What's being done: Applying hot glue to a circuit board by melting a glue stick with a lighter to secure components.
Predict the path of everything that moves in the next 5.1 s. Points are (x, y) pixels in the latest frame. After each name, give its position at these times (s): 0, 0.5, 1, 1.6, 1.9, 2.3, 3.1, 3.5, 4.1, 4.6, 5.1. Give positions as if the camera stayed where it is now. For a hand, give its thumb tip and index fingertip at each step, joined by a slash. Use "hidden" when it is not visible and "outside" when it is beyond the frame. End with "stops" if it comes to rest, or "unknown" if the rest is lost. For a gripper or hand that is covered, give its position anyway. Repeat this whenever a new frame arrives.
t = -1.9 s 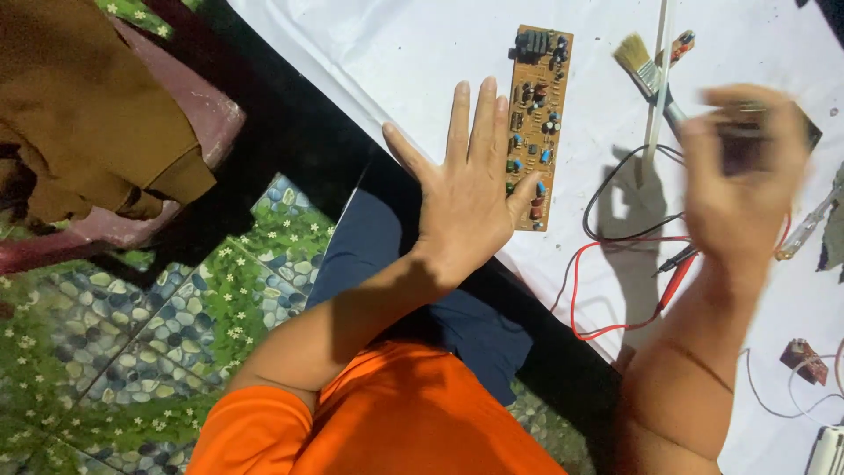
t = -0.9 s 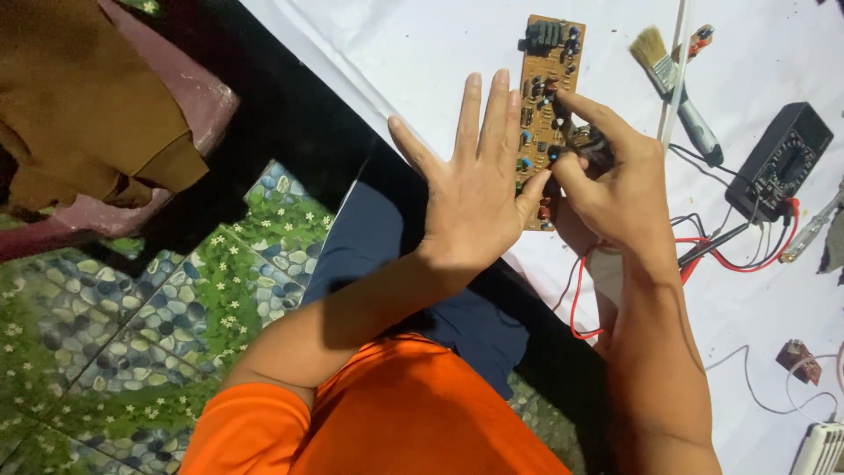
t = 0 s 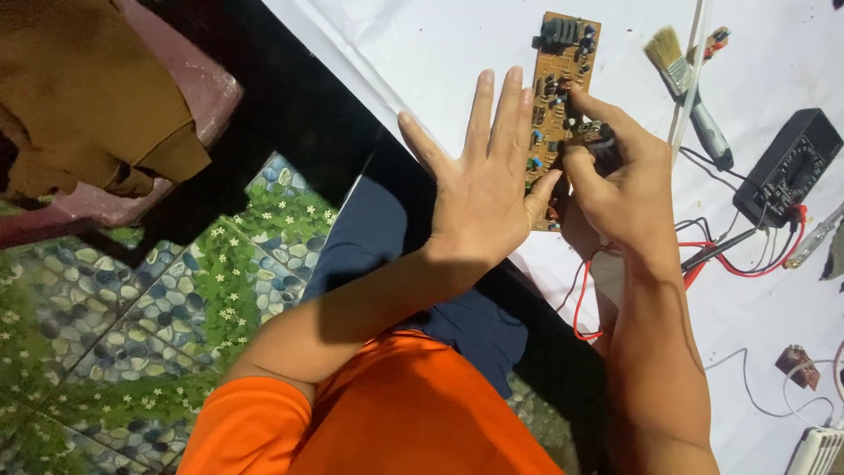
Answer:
lighter with metal top: (600, 145) (605, 146) (774, 152) (755, 201) (750, 208) (732, 214) (724, 220) (722, 222) (756, 226) (756, 236) (696, 182)
translucent hot glue stick: (687, 79) (687, 79) (687, 79) (687, 79) (687, 79) (687, 79) (687, 79) (687, 79) (687, 79) (687, 79) (676, 97)
left hand: (563, 168)/(533, 83) (561, 169)/(530, 83) (564, 172)/(534, 85) (398, 238)/(414, 214) (359, 226)/(364, 212) (331, 222)/(336, 234) (322, 222)/(336, 247) (323, 222)/(339, 239) (321, 234)/(324, 224) (322, 233)/(324, 223) (324, 224)/(332, 225)
right hand: (580, 149)/(568, 93) (584, 152)/(567, 99) (728, 143)/(718, 130) (709, 183)/(708, 175) (696, 194)/(699, 189) (674, 199)/(676, 198) (652, 197)/(677, 217) (668, 194)/(689, 237) (727, 183)/(688, 233) (721, 181)/(694, 220) (669, 168)/(678, 174)

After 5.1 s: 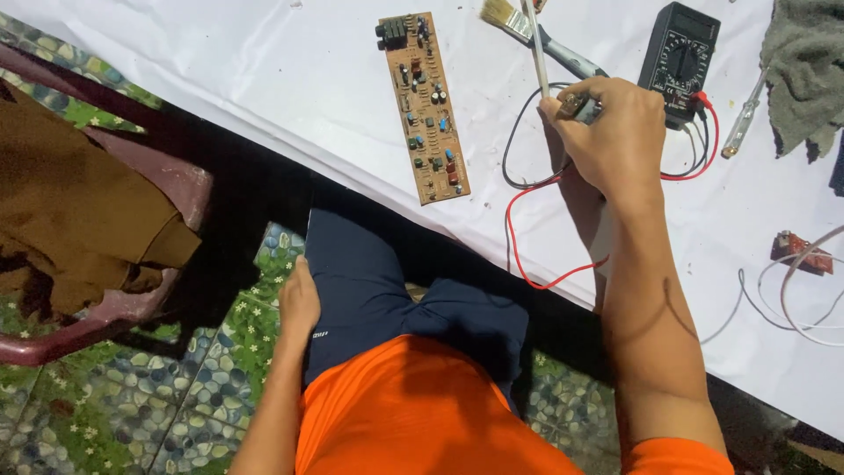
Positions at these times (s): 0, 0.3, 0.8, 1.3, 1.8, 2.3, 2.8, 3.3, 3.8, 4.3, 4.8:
lighter with metal top: (579, 106) (589, 107) (482, 293) (462, 309) (454, 310) (441, 312) (447, 312) (455, 306) (441, 325) (504, 289) (466, 309)
translucent hot glue stick: (537, 42) (544, 45) (301, 262) (294, 278) (303, 271) (295, 271) (292, 267) (298, 268) (290, 280) (248, 275) (310, 274)
left hand: (296, 259)/(312, 261) (305, 262)/(303, 248) (366, 278)/(366, 252) (319, 246)/(375, 278) (313, 240)/(367, 267) (310, 242)/(364, 264) (309, 241)/(361, 267) (309, 241)/(362, 269) (305, 252)/(356, 279) (250, 245)/(307, 268) (354, 237)/(371, 277)
right hand: (549, 102)/(562, 105) (567, 111)/(566, 102) (426, 280)/(427, 279) (406, 297)/(408, 295) (409, 282)/(406, 280) (395, 294)/(395, 283) (402, 294)/(397, 293) (420, 282)/(417, 283) (411, 287)/(412, 286) (461, 273)/(458, 271) (413, 291)/(416, 289)

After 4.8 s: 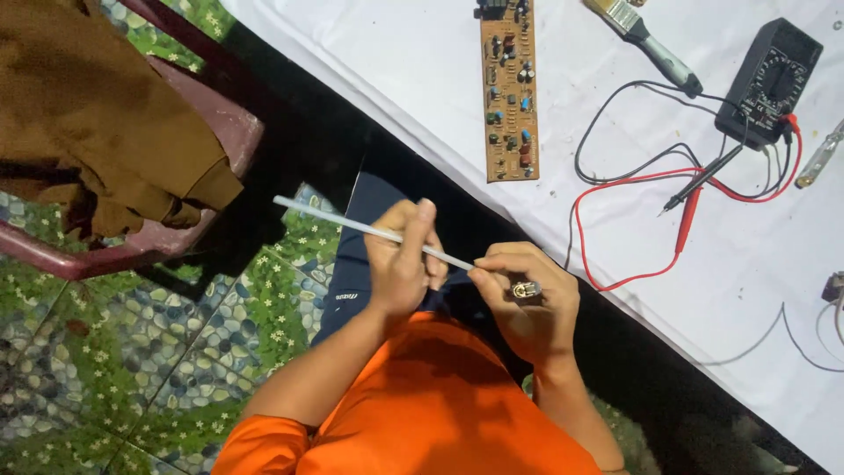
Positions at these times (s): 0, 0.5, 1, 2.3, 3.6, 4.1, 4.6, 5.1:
lighter with metal top: (525, 290) (543, 274) (503, 283) (483, 262) (538, 176) (535, 167) stops
translucent hot glue stick: (374, 231) (383, 221) (358, 201) (351, 166) (403, 83) stops
left hand: (424, 201)/(432, 244) (381, 179)/(421, 225) (366, 167)/(403, 216) (344, 136)/(387, 179) (411, 45)/(444, 111) stops
right hand: (472, 264)/(477, 263) (487, 256)/(494, 255) (453, 266)/(459, 270) (488, 259)/(483, 240) (541, 180)/(544, 169) (541, 176)/(542, 166) stops

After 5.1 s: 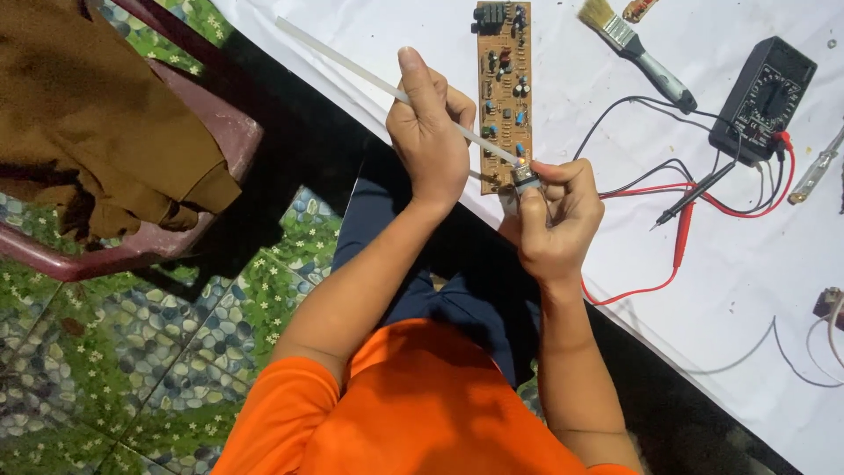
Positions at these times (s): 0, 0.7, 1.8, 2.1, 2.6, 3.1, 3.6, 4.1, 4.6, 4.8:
lighter with metal top: (526, 181) (526, 180) (525, 181) (579, 162) (566, 153) (566, 153) (566, 153) (566, 153) (566, 153) hidden
translucent hot glue stick: (400, 94) (398, 93) (396, 92) (396, 90) (509, 42) (597, 25) (690, 91) (681, 140) (667, 141) (670, 139)
left hand: (407, 60)/(437, 122) (408, 60)/(433, 122) (405, 58)/(435, 121) (405, 56)/(438, 120) (539, 53)/(544, 15) (636, 28)/(574, 69) (687, 162)/outside (408, 81)/(403, 37) (462, 112)/(473, 61) (465, 111)/(482, 65)
right hand: (536, 189)/(536, 175) (535, 187)/(535, 173) (532, 189)/(536, 179) (568, 163)/(603, 157) (556, 120)/(558, 85) (589, 89)/(588, 86) (600, 89)/(615, 85) (596, 113)/(608, 116) (591, 109)/(598, 125) (592, 107)/(603, 110)

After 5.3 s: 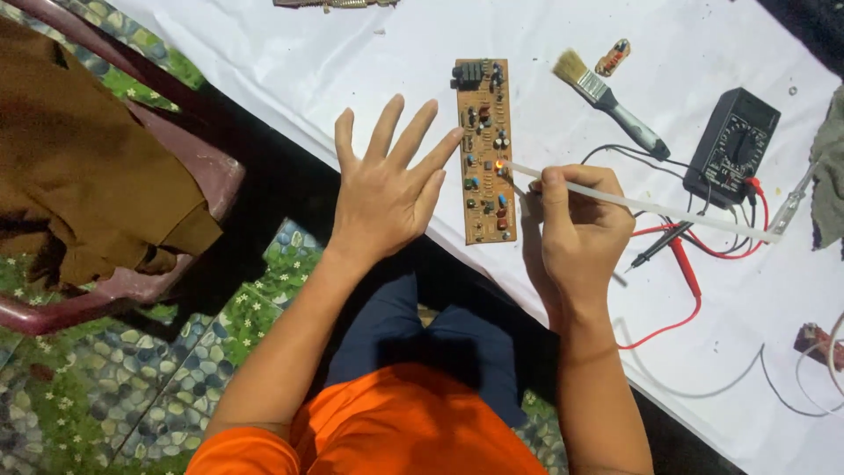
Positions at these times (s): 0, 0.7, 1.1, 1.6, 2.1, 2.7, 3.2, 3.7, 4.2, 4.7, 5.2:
translucent hot glue stick: (642, 206) (643, 200) (632, 200) (620, 202) (625, 201) (622, 198) (625, 188) (614, 218) (626, 206) (626, 200) (626, 194)
left hand: (445, 171)/(461, 128) (439, 172)/(463, 132) (439, 170)/(464, 131) (440, 170)/(463, 131) (445, 169)/(460, 125) (447, 169)/(461, 123) (450, 170)/(459, 123) (462, 183)/(462, 123) stops
right hand: (550, 171)/(551, 177) (546, 168)/(543, 179) (542, 162)/(541, 173) (517, 168)/(517, 171) (529, 172)/(527, 178) (525, 174)/(523, 181) (527, 171)/(523, 183) (505, 170)/(508, 161) (509, 169)/(510, 169) stops

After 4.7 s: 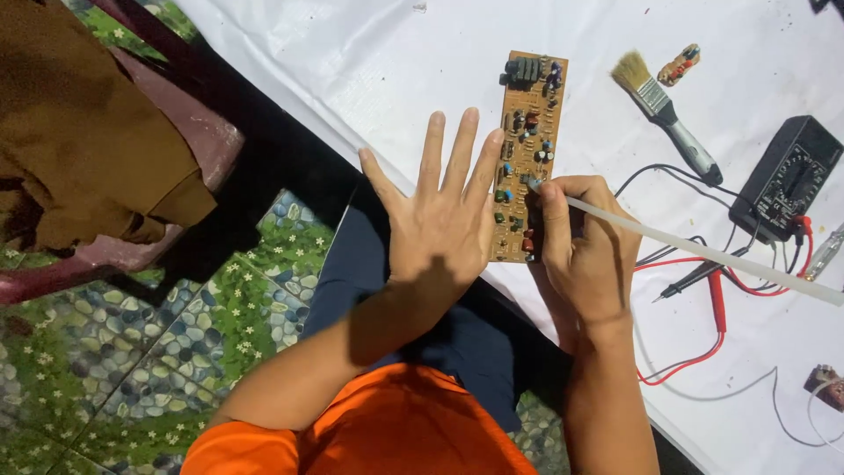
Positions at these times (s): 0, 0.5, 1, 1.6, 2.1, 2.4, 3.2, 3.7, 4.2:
translucent hot glue stick: (686, 244) (688, 237) (689, 172) (685, 129) (681, 117) (681, 118) (687, 118) (693, 118) (699, 117)
right hand: (554, 188)/(553, 192) (554, 185)/(550, 189) (551, 174)/(548, 187) (554, 163)/(561, 192) (556, 159)/(563, 178) (556, 160)/(567, 182) (557, 163)/(558, 180) (557, 167)/(557, 188) (557, 170)/(555, 190)

